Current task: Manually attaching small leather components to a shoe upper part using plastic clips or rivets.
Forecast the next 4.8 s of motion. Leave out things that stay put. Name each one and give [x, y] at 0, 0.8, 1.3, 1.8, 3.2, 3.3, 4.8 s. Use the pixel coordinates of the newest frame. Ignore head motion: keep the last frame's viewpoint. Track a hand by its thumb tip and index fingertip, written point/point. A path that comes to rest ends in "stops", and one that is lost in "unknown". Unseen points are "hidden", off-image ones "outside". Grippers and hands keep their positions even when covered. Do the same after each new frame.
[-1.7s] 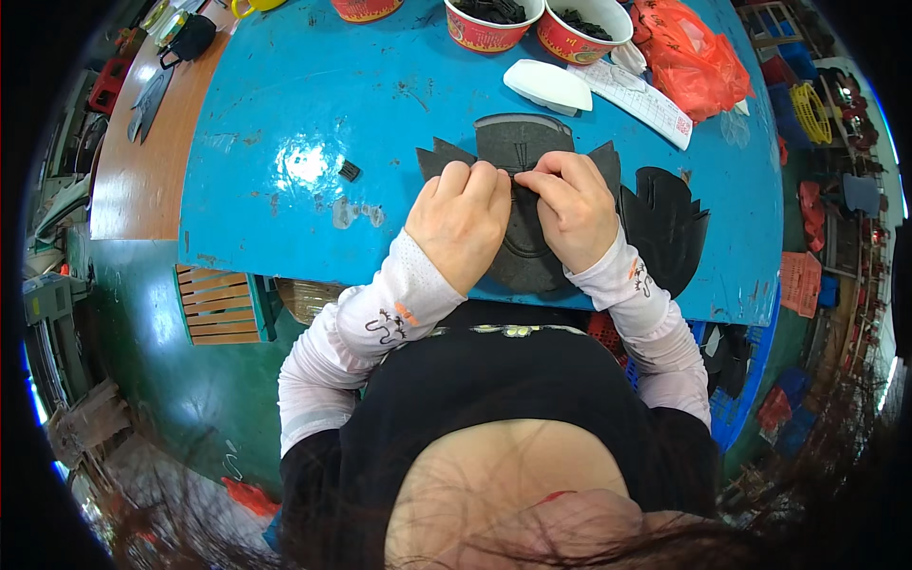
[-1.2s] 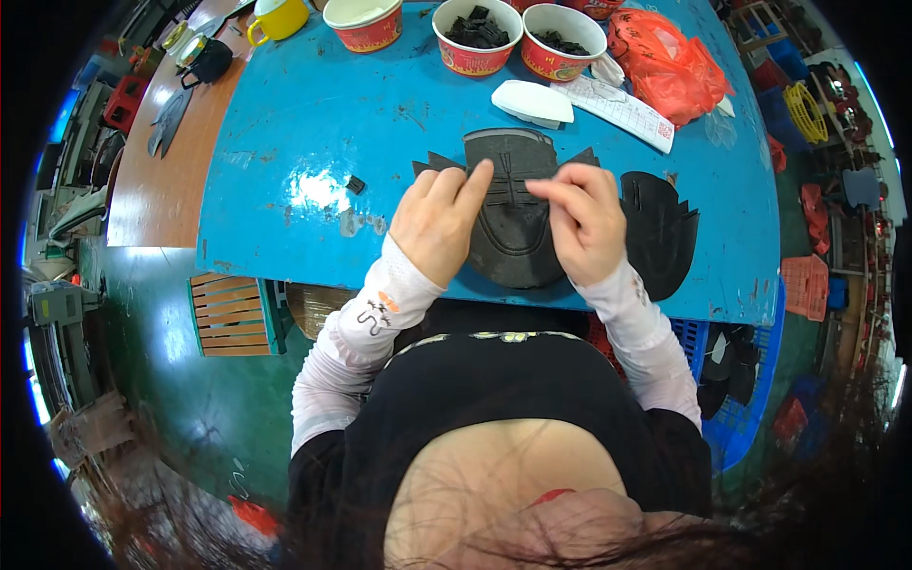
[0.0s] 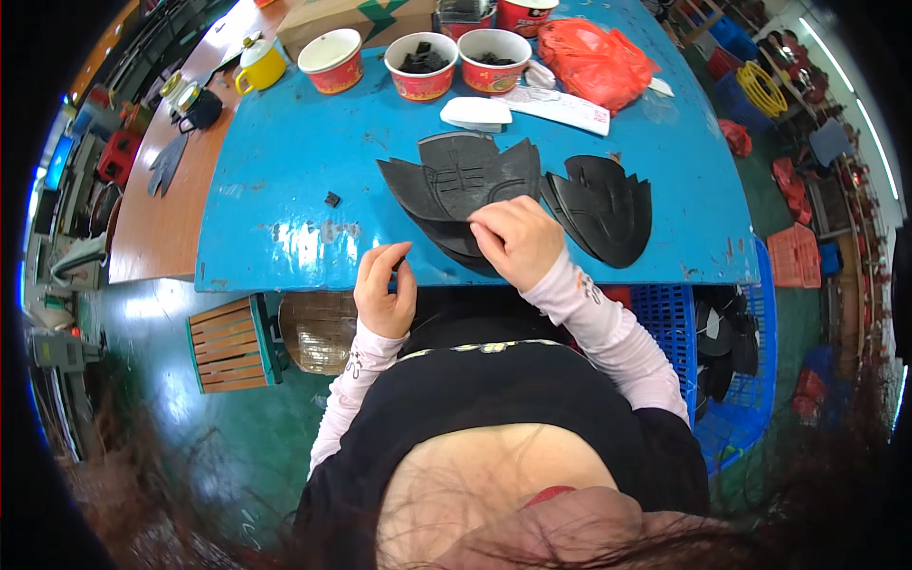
black leather shoe upper: [463, 182] [602, 212] [601, 202] stops
small black block of leather strips: hidden [472, 219] [473, 224] [440, 225] hidden hidden [450, 205]
left hand: [401, 264]/[407, 245] [467, 232]/[472, 204] [471, 243]/[473, 216] [454, 241]/[450, 221] [453, 206]/[469, 178] [450, 205]/[466, 177] [446, 220]/[444, 192]
right hand: [476, 232]/[477, 223] [633, 256]/[634, 263] [491, 230]/[498, 215] [494, 225]/[512, 210] [524, 178]/[512, 171] [521, 177]/[508, 172] [470, 224]/[474, 206]

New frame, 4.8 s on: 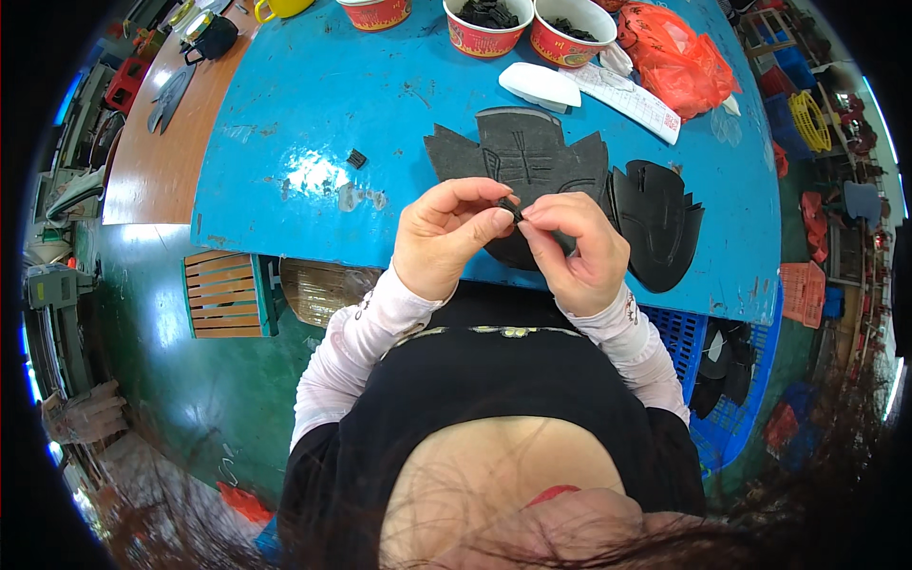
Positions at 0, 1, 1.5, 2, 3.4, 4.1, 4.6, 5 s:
small black block of leather strips: [510, 209] [518, 219] [512, 220] [454, 188] [405, 183] stops
small black block of leather strips: [356, 158] [356, 158] [356, 158] [356, 158] [522, 209] [527, 224] hidden hidden
left hand: [497, 218]/[499, 182] [504, 222]/[507, 194] [509, 238]/[510, 206] [452, 199]/[451, 177] [500, 229]/[518, 190] [520, 235]/[525, 205] [512, 255]/[527, 242] [487, 220]/[499, 201]
right hand: [524, 229]/[537, 215] [535, 231]/[549, 203] [529, 238]/[549, 207] [534, 227]/[547, 190] [525, 232]/[532, 212] [546, 233]/[559, 219] [538, 254]/[562, 238] [565, 169]/[578, 161]

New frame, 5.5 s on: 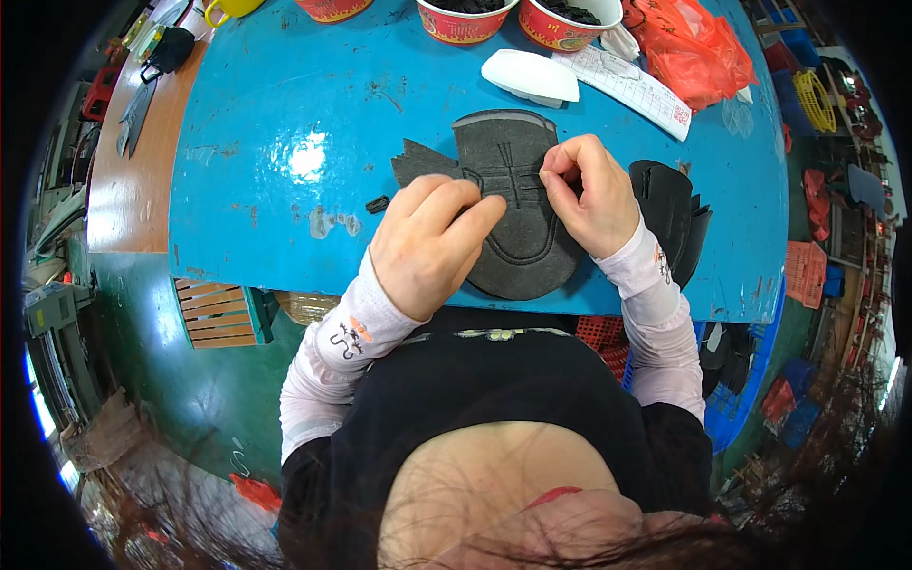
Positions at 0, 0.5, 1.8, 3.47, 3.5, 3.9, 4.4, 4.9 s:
small black block of leather strips: hidden hidden hidden [495, 280] [491, 275] [494, 271] [498, 265] [502, 260]
left hand: [470, 232]/[493, 204] [503, 207]/[510, 192] [495, 189]/[514, 171] [499, 283]/[503, 266] [496, 282]/[497, 263] [481, 247]/[498, 229] [500, 234]/[524, 201] [493, 269]/[504, 225]
right hand: [546, 177]/[558, 167] [566, 169]/[563, 162] [555, 184]/[548, 174] [528, 282]/[558, 269] [532, 283]/[563, 269] [549, 204]/[555, 196] [560, 210]/[554, 198] [538, 261]/[547, 234]

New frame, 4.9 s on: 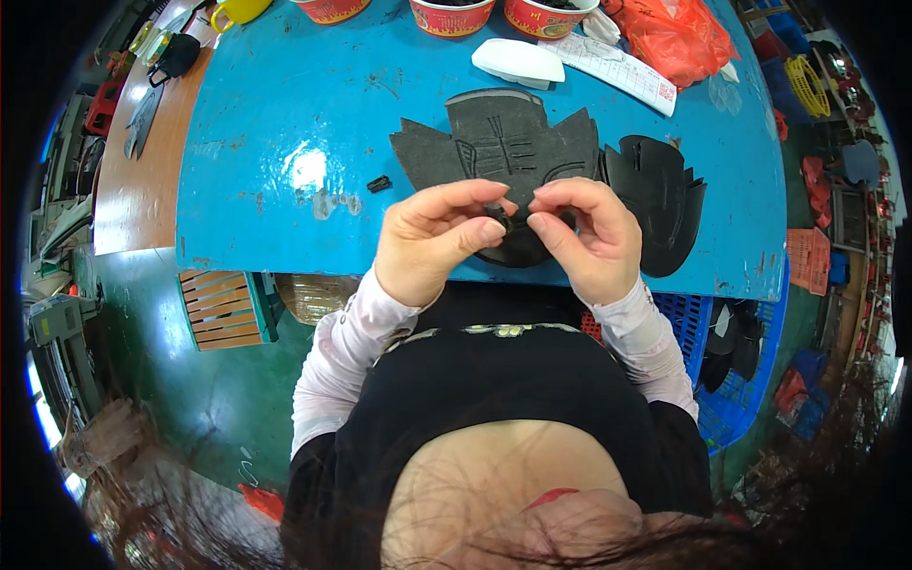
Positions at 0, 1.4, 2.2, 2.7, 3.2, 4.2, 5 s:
small black block of leather strips: [497, 218] hidden hidden hidden [356, 183] [362, 77] [363, 80]
left hand: [490, 229]/[498, 188] [452, 218]/[466, 195] [468, 209]/[487, 172] [390, 194]/[397, 175] [373, 172]/[375, 153] [372, 72]/[375, 61] [374, 74]/[377, 62]
right hand: [533, 223]/[540, 194] [512, 182]/[515, 177] [523, 185]/[516, 171] [492, 218]/[485, 198] [582, 236]/[585, 246] outside outside

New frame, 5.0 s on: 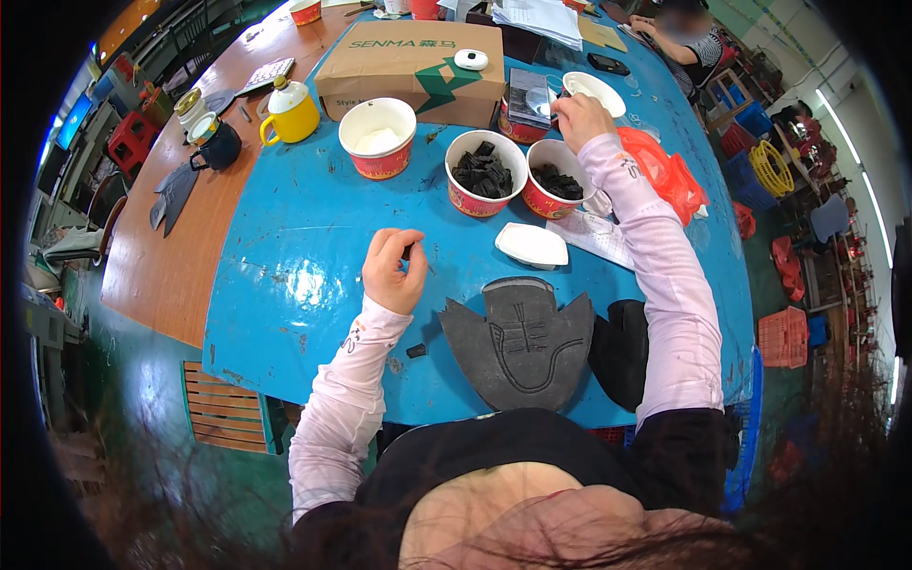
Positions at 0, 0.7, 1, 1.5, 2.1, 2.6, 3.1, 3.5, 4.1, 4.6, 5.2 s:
small black block of leather strips: [416, 351] [416, 351] [416, 351] [416, 351] [416, 351] [416, 351] [417, 350] [525, 354] [515, 345] [528, 385] [515, 382]
left hand: [414, 245]/[418, 236] [417, 246]/[421, 237] [413, 240]/[419, 228] [392, 244]/[395, 233] [383, 237]/[387, 224] [397, 251]/[402, 239] [406, 352]/[417, 338] [508, 364]/[519, 319] [513, 365]/[515, 328] [519, 398]/[528, 381] [511, 393]/[515, 371]
right hand: [563, 115]/[553, 106] [566, 95]/[554, 87] [594, 200]/[582, 189] [416, 565]/outside outside/[390, 564] [511, 554]/[490, 529] [581, 398]/[575, 387] [544, 363]/[550, 342] [528, 353]/[541, 334] [530, 389]/[542, 380] [530, 381]/[544, 369]

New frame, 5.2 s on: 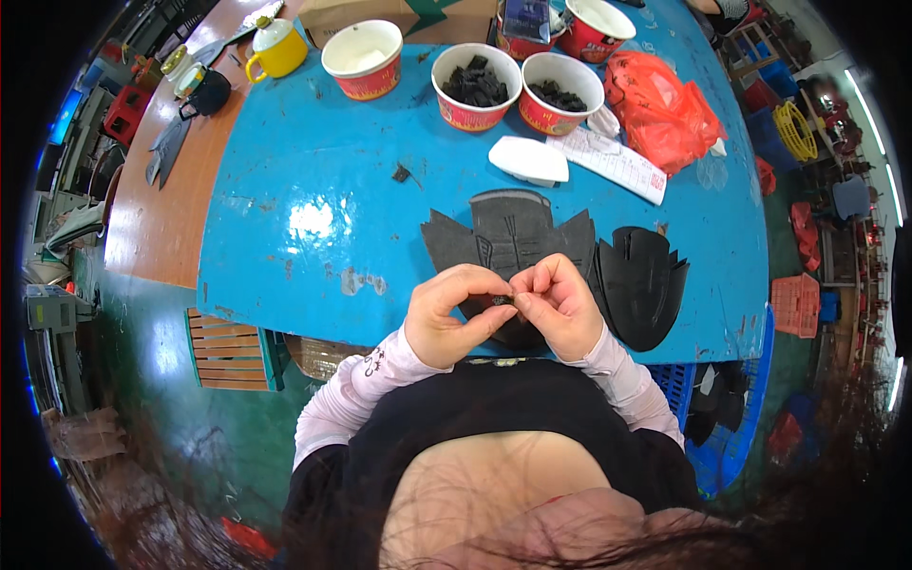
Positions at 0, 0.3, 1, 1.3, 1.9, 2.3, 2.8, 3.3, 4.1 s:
small black block of leather strips: [502, 301] [495, 292] hidden hidden hidden hidden [488, 268] [495, 273] hidden
left hand: [500, 315]/[503, 289] [494, 308]/[493, 282] [454, 275]/[475, 254] [456, 279]/[477, 258] [477, 268]/[496, 244] [478, 268]/[494, 242] [477, 277]/[481, 249] [489, 289]/[488, 257] [461, 289]/[476, 271]
right hand: [521, 302]/[537, 289] [517, 297]/[536, 286] [539, 239]/[551, 235] [526, 246]/[533, 238] [518, 241]/[516, 233] [525, 250]/[515, 244] [531, 261]/[535, 251] [509, 279]/[520, 267] [525, 258]/[527, 257]

